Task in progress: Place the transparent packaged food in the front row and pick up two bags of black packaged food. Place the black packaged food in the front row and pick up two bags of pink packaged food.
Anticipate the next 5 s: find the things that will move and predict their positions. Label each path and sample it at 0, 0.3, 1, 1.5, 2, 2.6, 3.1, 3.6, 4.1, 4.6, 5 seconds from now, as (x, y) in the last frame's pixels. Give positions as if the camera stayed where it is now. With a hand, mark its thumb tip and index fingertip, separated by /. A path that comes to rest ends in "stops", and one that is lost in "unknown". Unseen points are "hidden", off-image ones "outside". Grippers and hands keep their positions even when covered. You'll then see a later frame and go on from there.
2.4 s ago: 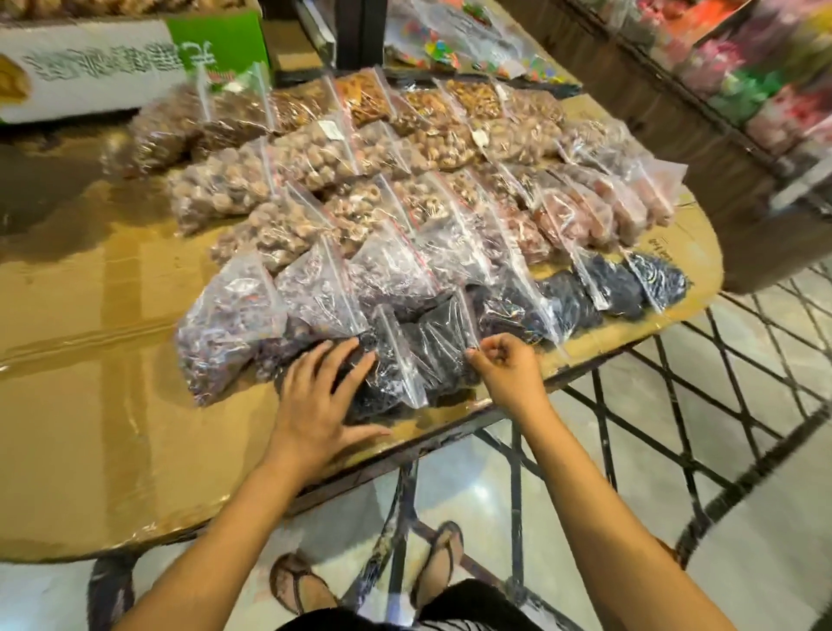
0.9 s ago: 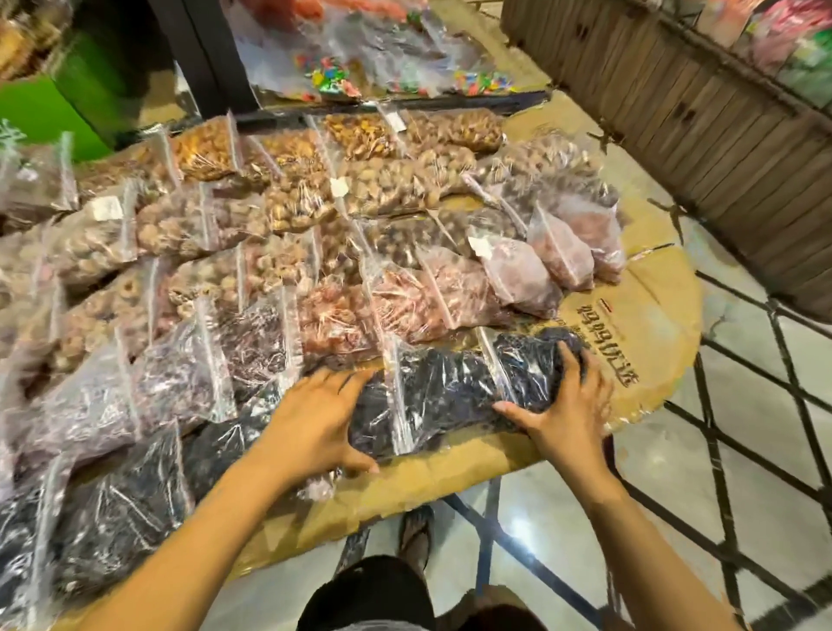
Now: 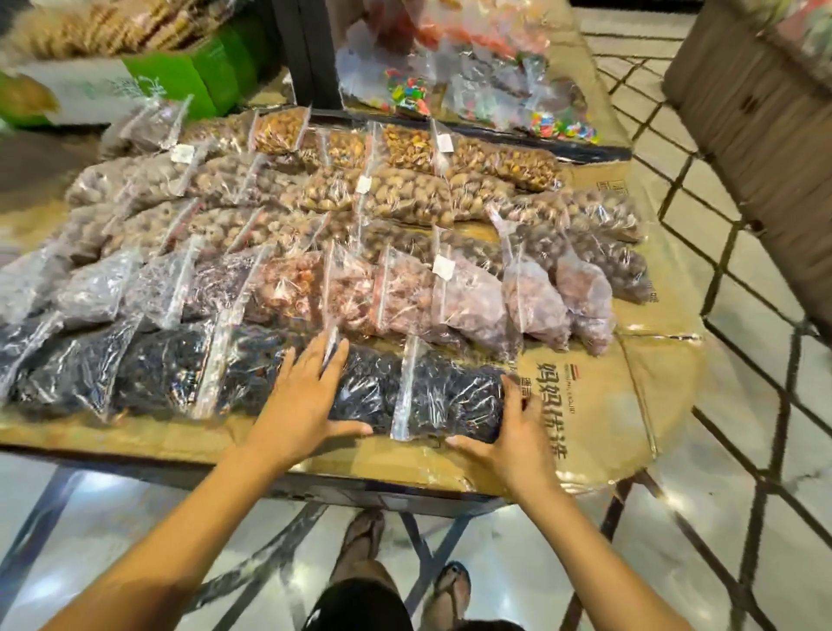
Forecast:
bag of black dried fruit: (455, 401) (453, 399) (473, 404) stops
bag of pink snacks: (585, 302) (585, 302) (582, 287) (596, 319) (586, 322) (580, 325) (599, 321) (599, 321) (593, 322) (599, 329) (619, 335)
bag of pink snacks: (534, 302) (534, 302) (541, 309) (536, 325) (547, 307) (543, 304) (543, 304) (543, 304) (542, 306) (540, 318) (537, 310)
left hand: (378, 428)/(344, 333) (385, 392)/(340, 320) (554, 340)/(548, 260) (565, 339)/(547, 281) (567, 300)/(522, 232) (509, 295)/(464, 254) (405, 304)/(371, 254) (364, 278)/(347, 257) (467, 292)/(451, 225) (553, 334)/(542, 275) (463, 282)/(429, 237)
right hand: (445, 438)/(506, 375) (461, 423)/(507, 382) (572, 327)/(586, 286) (602, 353)/(598, 314) (594, 361)/(593, 302) (588, 364)/(580, 305) (458, 321)/(466, 242) (414, 343)/(430, 267) (518, 300)/(550, 244) (563, 289)/(582, 283) (539, 277)/(561, 262)

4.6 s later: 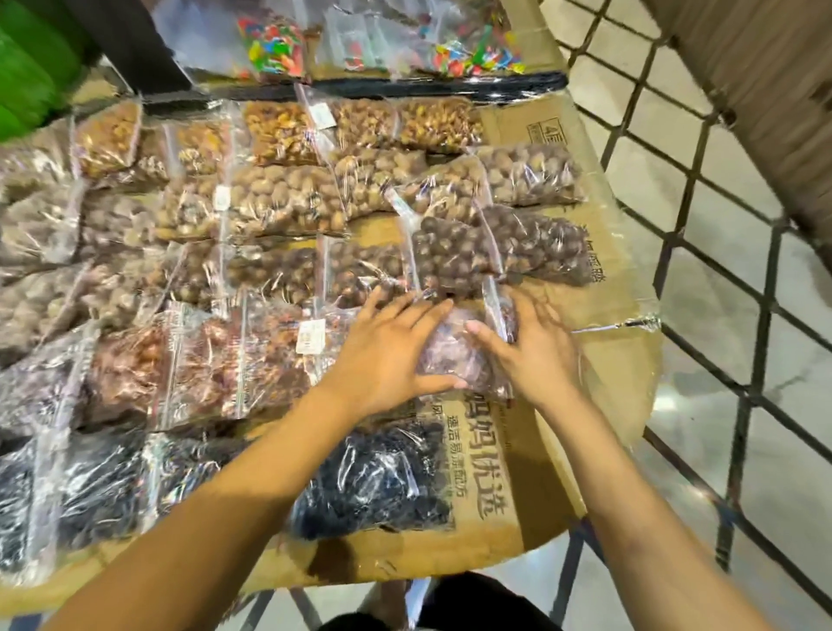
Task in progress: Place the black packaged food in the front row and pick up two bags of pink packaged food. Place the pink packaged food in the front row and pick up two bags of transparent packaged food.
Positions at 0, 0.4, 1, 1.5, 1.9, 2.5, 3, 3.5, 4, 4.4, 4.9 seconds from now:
bag of pink snacks: (533, 338) (551, 357) (519, 361) stops
left hand: (465, 379)/(448, 294) (338, 337)/(291, 276) (106, 409)/(85, 302) (51, 435)/(80, 323) (33, 428)/(27, 322) outside outside outside outside outside outside
right hand: (467, 322)/(504, 288) (426, 322)/(468, 275) (170, 363)/(233, 285) (110, 406)/(178, 317) (64, 411)/(159, 316) (2, 363)/(67, 353) (1, 359)/outside outside/(6, 404) outside outside outside

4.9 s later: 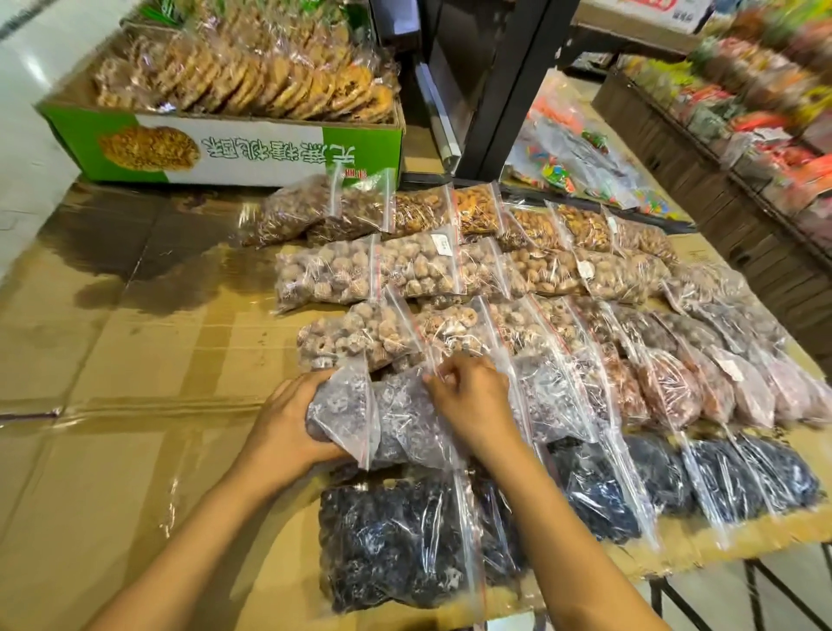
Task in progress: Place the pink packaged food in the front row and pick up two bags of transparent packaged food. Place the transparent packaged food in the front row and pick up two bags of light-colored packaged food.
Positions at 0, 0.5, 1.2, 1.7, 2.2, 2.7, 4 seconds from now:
clear bag of grey-purple fruit: (345, 412) (321, 444) stops
bag of pale round dried plums: (325, 273) (337, 269) (363, 255) (330, 261) (330, 261) (330, 261) (347, 258)
bag of light brown round fruit: (354, 336) (354, 336) (354, 336) (368, 328) (380, 322) (378, 338) (357, 348)
left hand: (366, 461)/(340, 369) (337, 293)/(300, 232) (369, 287)/(342, 239) (358, 341)/(337, 289) (379, 353)/(374, 292) (380, 371)/(381, 310) (359, 287)/(342, 242)
right hand: (425, 369)/(435, 370) (434, 249)/(463, 252) (404, 223)/(431, 229) (424, 317)/(449, 312) (476, 312)/(494, 333) (475, 304)/(473, 301) (438, 250)/(449, 261)

